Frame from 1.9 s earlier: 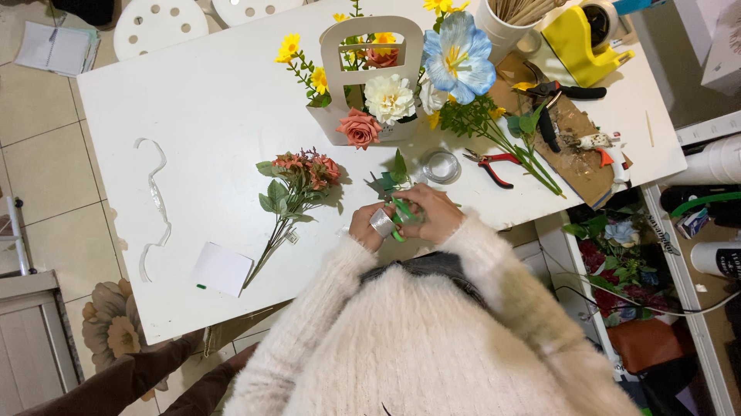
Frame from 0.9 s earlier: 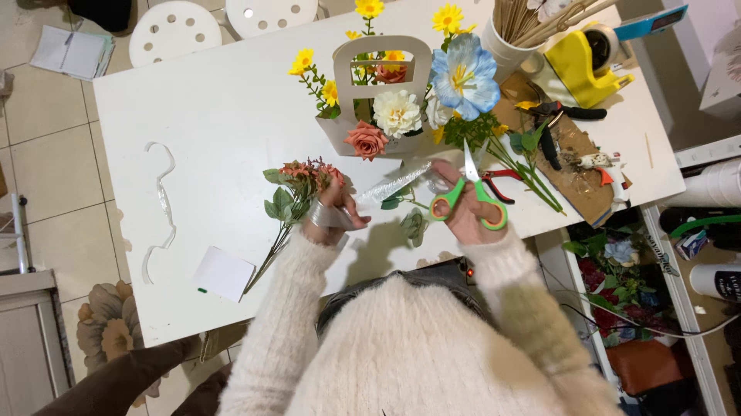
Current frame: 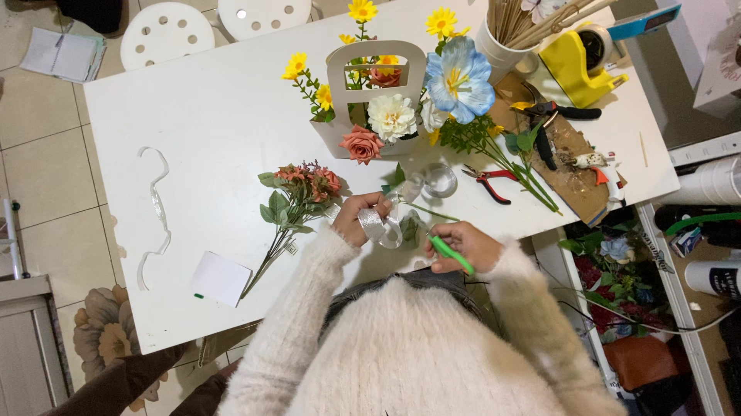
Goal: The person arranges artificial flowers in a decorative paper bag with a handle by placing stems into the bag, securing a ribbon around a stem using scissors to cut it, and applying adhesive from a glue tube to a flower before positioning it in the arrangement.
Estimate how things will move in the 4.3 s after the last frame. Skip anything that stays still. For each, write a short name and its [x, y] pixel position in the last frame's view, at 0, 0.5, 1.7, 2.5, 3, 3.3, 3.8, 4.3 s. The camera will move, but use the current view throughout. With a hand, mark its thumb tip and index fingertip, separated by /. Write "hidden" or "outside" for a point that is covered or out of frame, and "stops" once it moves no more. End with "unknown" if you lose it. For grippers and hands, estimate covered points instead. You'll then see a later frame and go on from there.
green-handled scissors: [440, 244] [430, 233] [424, 234] [461, 208] stops
wide silver ribbon piece: [380, 226] [372, 238] [373, 239] [342, 233] [364, 230] [359, 219] [354, 226] [367, 219]
left hand: [389, 202]/[385, 218] [394, 224]/[385, 235] [394, 229]/[399, 237] [356, 202]/[389, 177] [361, 222]/[374, 160] [296, 191]/[351, 149] [328, 189]/[385, 156] [363, 179]/[398, 173]
right hand: [430, 270]/[423, 248] [420, 264]/[419, 236] [420, 267]/[422, 240] [415, 207]/[418, 210] [374, 230]/[370, 231] [372, 239]/[382, 229] [351, 239]/[366, 210] [364, 245]/[373, 213]

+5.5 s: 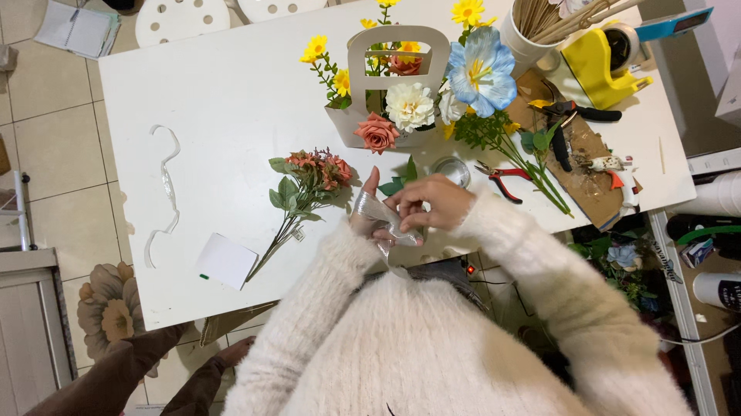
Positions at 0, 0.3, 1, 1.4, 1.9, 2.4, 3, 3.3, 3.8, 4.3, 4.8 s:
wide silver ribbon piece: [382, 220] [388, 223] [370, 206] [377, 216] [386, 227] [385, 210] [387, 223] [388, 223] [394, 229] [391, 213] [374, 210]
left hand: [370, 172]/[403, 206] [381, 164]/[423, 212] [344, 164]/[379, 148] [390, 239]/[359, 170] [427, 242]/[376, 173] [410, 248]/[367, 167] [420, 247]/[393, 178] [422, 255]/[391, 182] [432, 251]/[411, 185] [425, 242]/[394, 173] [402, 228]/[360, 164]
right hand: [397, 229]/[399, 220] [412, 224]/[421, 218] [411, 208]/[408, 209] [376, 213]/[383, 197] [390, 202]/[392, 197] [403, 202]/[415, 188] [399, 212]/[406, 162] [399, 214]/[396, 164] [404, 225]/[397, 175] [419, 202]/[413, 190] [404, 223]/[397, 197]

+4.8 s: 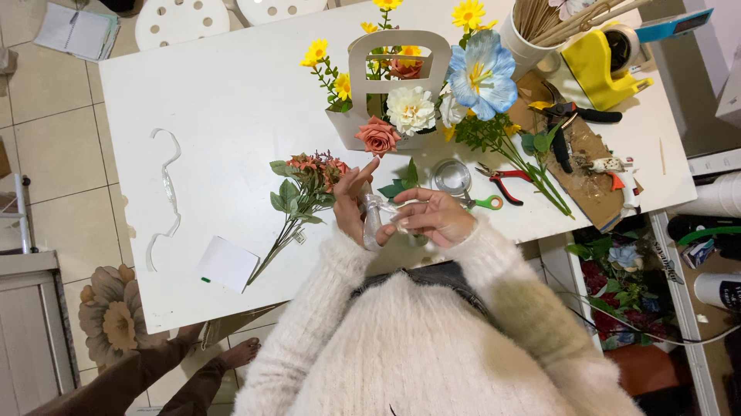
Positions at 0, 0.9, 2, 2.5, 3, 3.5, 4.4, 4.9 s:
wide silver ribbon piece: [374, 215] [360, 199] [363, 213] [374, 205] [383, 208] [401, 208] [410, 199] [426, 203]
left hand: [402, 233]/[360, 169] [320, 164]/[355, 158] [333, 181]/[384, 143] [334, 163]/[393, 138] [378, 178]/[393, 156] [413, 219]/[406, 172] [423, 207]/[395, 144] [421, 205]/[425, 194]
right hand: [404, 228]/[397, 201] [378, 274]/[375, 282] [372, 224]/[357, 221] [363, 245]/[357, 246] [389, 207]/[394, 200] [408, 210]/[408, 213] [404, 177]/[407, 180] [435, 156]/[433, 157]

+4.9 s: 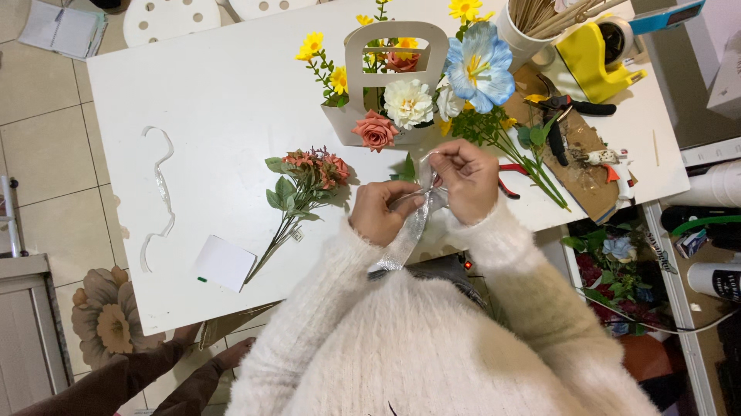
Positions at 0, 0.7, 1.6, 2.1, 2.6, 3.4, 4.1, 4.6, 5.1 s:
wide silver ribbon piece: [425, 199] [406, 188] [409, 199] [405, 191] [396, 171] [406, 36] [408, 45] [403, 38] [402, 38]
left hand: [420, 201]/[424, 190] [391, 188]/[393, 181] [409, 215]/[408, 194] [414, 192]/[395, 172] [400, 181]/[385, 166] [405, 45]/[400, 19] [400, 43]/[398, 35] [387, 40]/[389, 31] [385, 40]/[395, 36]
right hand: [434, 152]/[431, 152] [427, 191]/[434, 180] [430, 199]/[433, 192] [412, 179]/[411, 171] [405, 174]/[407, 151] [412, 42]/[428, 36] [639, 60]/[657, 58] [592, 201]/[598, 198] [613, 187]/[616, 181]

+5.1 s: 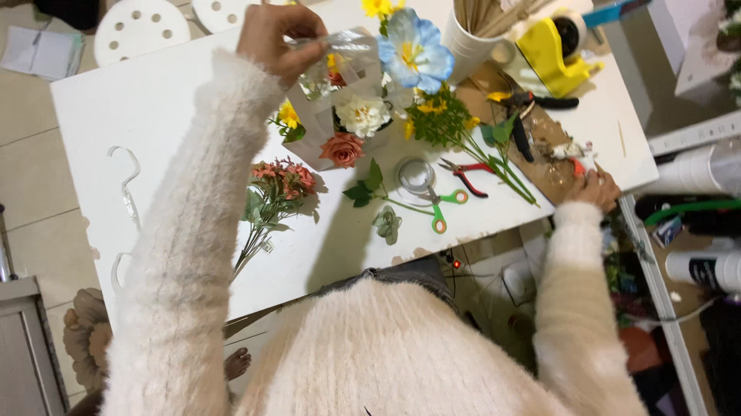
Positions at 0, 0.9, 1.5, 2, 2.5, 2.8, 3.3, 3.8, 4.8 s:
wide silver ribbon piece: [338, 45] [339, 43] [342, 44] [341, 43] [333, 42] [342, 48] [326, 50] [327, 52] [334, 62]
white glue gun with orange trigger: [581, 159] [563, 165] [566, 167] [567, 168] [556, 174] stops
paper handle bag of artificial flowers: [345, 106] [336, 100] [335, 102] [327, 105] [317, 109] [320, 116] [276, 148] stops
left hand: [322, 47]/[329, 43] [330, 44]/[328, 42] [336, 43]/[332, 41] [328, 42]/[328, 38] [320, 43]/[318, 37] [330, 46]/[325, 40] [299, 54]/[273, 36] [311, 65]/[307, 54] [335, 65]/[325, 54]
right hand: [581, 179]/[584, 173] [573, 188]/[574, 180] [564, 185]/[567, 180] [558, 184]/[569, 186] [504, 144]/[515, 135] [371, 93]/[383, 59] [339, 51]/[346, 32] [324, 60]/[312, 18] [323, 26]/[328, 23]

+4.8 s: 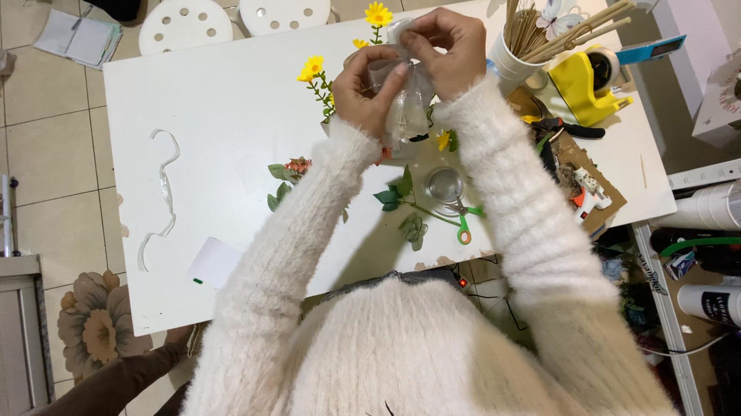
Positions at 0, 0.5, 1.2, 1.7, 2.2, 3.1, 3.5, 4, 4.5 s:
wide silver ribbon piece: [405, 67] [401, 69] [400, 72] [406, 71] [406, 74] [399, 76] [407, 76] [392, 76] [406, 87]
left hand: [408, 69]/[400, 59] [397, 65]/[401, 57] [401, 66]/[398, 60] [402, 72]/[395, 73] [408, 74]/[401, 73] [408, 83]/[400, 80] [405, 83]/[402, 76] [388, 69]/[386, 67] [402, 86]/[399, 79]
right hand: [399, 34]/[404, 32] [406, 42]/[399, 38] [389, 69]/[397, 60] [395, 56]/[407, 45] [399, 53]/[411, 50] [391, 63]/[401, 62] [401, 56]/[412, 48] [418, 82]/[421, 66] [430, 61]/[430, 41]

